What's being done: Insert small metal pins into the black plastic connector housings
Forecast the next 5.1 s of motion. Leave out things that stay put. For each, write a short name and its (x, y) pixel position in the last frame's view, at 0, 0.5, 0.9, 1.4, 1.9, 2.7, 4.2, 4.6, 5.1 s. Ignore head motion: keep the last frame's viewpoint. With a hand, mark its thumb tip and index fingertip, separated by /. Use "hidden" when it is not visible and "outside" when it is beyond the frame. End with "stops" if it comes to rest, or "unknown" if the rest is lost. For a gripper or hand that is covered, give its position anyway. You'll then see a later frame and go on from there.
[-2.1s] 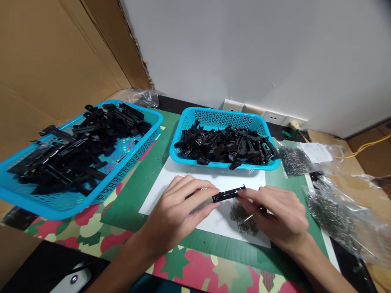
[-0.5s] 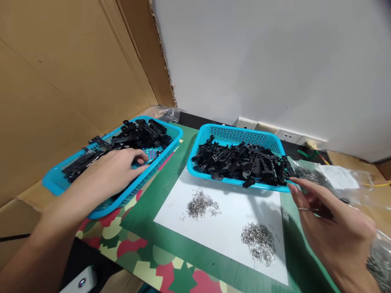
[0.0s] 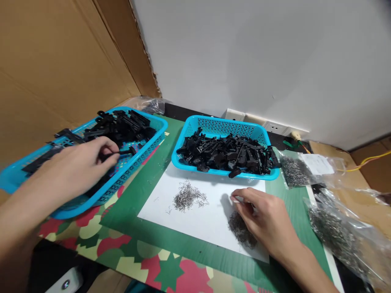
black plastic connector housing: (119, 153) (142, 180) (207, 210) (201, 203) (201, 203) (203, 211) (219, 198) (222, 207) (221, 207)
thin metal rod tool: (243, 203) (214, 197) (225, 201) (230, 199) (235, 194) (233, 200) (251, 237) (247, 244) (250, 246)
left hand: (120, 150)/(114, 153) (139, 175)/(159, 175) (197, 210)/(214, 199) (195, 207)/(201, 206) (190, 205)/(191, 208) (203, 215)/(211, 217) (214, 213)/(206, 177) (218, 221)/(222, 206) (218, 225)/(221, 209)
right hand: (238, 199)/(232, 200) (214, 200)/(210, 197) (227, 202)/(221, 202) (236, 200)/(229, 203) (235, 195)/(233, 196) (233, 203)/(235, 204) (232, 216)/(228, 219) (230, 224)/(222, 225) (233, 229)/(226, 230)

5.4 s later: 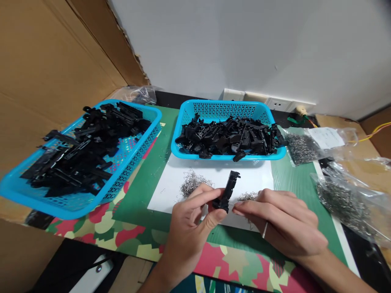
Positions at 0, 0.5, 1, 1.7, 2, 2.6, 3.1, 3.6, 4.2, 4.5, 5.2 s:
black plastic connector housing: (227, 192) (228, 194) (231, 194) (239, 196) (238, 197) (233, 196) (224, 197) (224, 194) stops
thin metal rod tool: (265, 230) (254, 227) (253, 223) (256, 227) (257, 225) (255, 216) (240, 200) (230, 210) (237, 208) (238, 209) (234, 206)
left hand: (225, 209)/(227, 192) (227, 210)/(229, 192) (227, 209)/(232, 192) (229, 205)/(238, 190) (223, 196)/(231, 185) (220, 207)/(220, 196) (213, 207)/(217, 199) (214, 207)/(220, 203) (215, 211)/(222, 204) (215, 209)/(223, 205) (218, 208)/(222, 202)
right hand: (247, 210)/(236, 209) (239, 212)/(233, 215) (240, 209)/(235, 211) (239, 216)/(236, 211) (237, 214)/(233, 206) (254, 196)/(236, 197) (238, 200)/(232, 193) (229, 204)/(219, 203) (231, 210)/(229, 215) (230, 211)/(233, 219) (234, 207)/(226, 209)

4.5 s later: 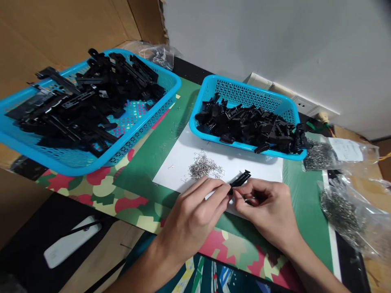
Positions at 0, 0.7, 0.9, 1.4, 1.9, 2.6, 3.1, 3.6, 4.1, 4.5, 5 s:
black plastic connector housing: (238, 181) (238, 182) (237, 182) (237, 180) (238, 182) (238, 182) (237, 182) (233, 188) (232, 188) (239, 181) (204, 157)
thin metal rod tool: (248, 199) (243, 194) (241, 184) (243, 185) (247, 193) (247, 197) (246, 192) (247, 179) (251, 181) (295, 177) (259, 165)
left hand: (224, 194)/(233, 191) (227, 194)/(233, 188) (227, 194)/(233, 189) (226, 194)/(232, 190) (227, 194)/(234, 190) (226, 196)/(234, 192) (226, 193)/(234, 186) (228, 194)/(234, 190) (227, 194)/(232, 189) (226, 191)/(233, 183) (204, 176)/(201, 171)
right hand: (238, 199)/(241, 207) (243, 195)/(234, 196) (249, 190)/(233, 181) (243, 187)/(237, 189) (239, 196)/(232, 197) (237, 199)/(236, 206) (254, 189)/(236, 179) (243, 184)/(243, 184) (240, 186)/(238, 190) (273, 180)/(278, 167) (262, 171)/(254, 171)

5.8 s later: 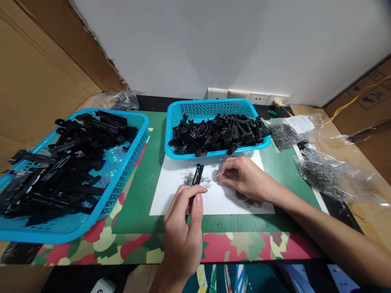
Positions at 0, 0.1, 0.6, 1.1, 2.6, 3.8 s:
black plastic connector housing: (197, 179) (199, 179) (202, 179) (215, 178) (219, 188) (227, 194)
thin metal rod tool: (220, 174) (222, 175) (243, 167) (261, 167) (239, 196) (238, 181)
left hand: (197, 196)/(206, 193) (199, 197)/(209, 194) (204, 193)/(212, 193) (214, 193)/(224, 193) (221, 200)/(227, 205) (234, 206)/(234, 189)
right hand: (220, 180)/(218, 182) (222, 182)/(221, 184) (239, 171)/(241, 177) (257, 175)/(255, 176) (232, 199)/(230, 205) (238, 181)/(236, 185)

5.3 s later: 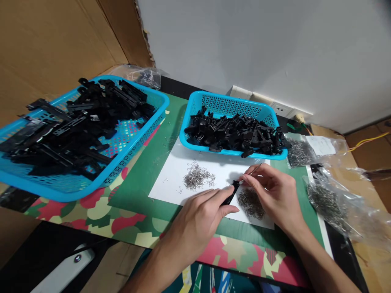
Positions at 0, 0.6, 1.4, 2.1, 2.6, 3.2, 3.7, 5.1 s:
black plastic connector housing: hidden hidden hidden hidden hidden (77, 121) (206, 180) (217, 199)
thin metal rod tool: (250, 177) (250, 177) hidden hidden hidden (228, 178) (231, 180) (269, 241)
left hand: (234, 206)/(238, 188) (232, 203)/(238, 189) (219, 201)/(231, 178) (120, 183)/(135, 178) (122, 140)/(123, 150) (105, 120)/(100, 117) (199, 188)/(195, 186) (235, 196)/(230, 204)
right hand: (244, 176)/(245, 181) (243, 180)/(241, 184) (255, 187)/(246, 187) (275, 159)/(272, 142) (271, 177)/(273, 187) (228, 182)/(224, 181) (231, 185)/(227, 187) (254, 207)/(244, 203)

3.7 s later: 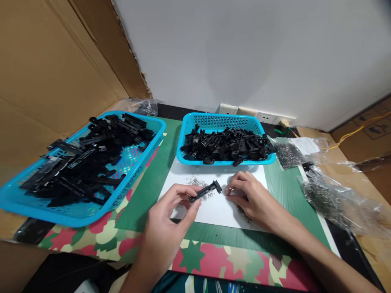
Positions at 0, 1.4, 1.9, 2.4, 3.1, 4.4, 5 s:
black plastic connector housing: (205, 191) (216, 209) (212, 206) (220, 200) (228, 201) stops
thin metal rod tool: (230, 190) (263, 239) (251, 215) (253, 208) (257, 240) (251, 235) (255, 234)
left hand: (200, 199)/(195, 198) (231, 203)/(230, 212) (230, 199)/(227, 206) (224, 209)/(219, 184) (231, 218)/(225, 195) (229, 217)/(231, 198) (232, 219)/(230, 197)
right hand: (230, 194)/(227, 196) (249, 211)/(237, 207) (237, 207)/(231, 209) (242, 199)/(240, 204) (239, 227)/(231, 224) (243, 215)/(231, 220) (236, 223)/(236, 233)

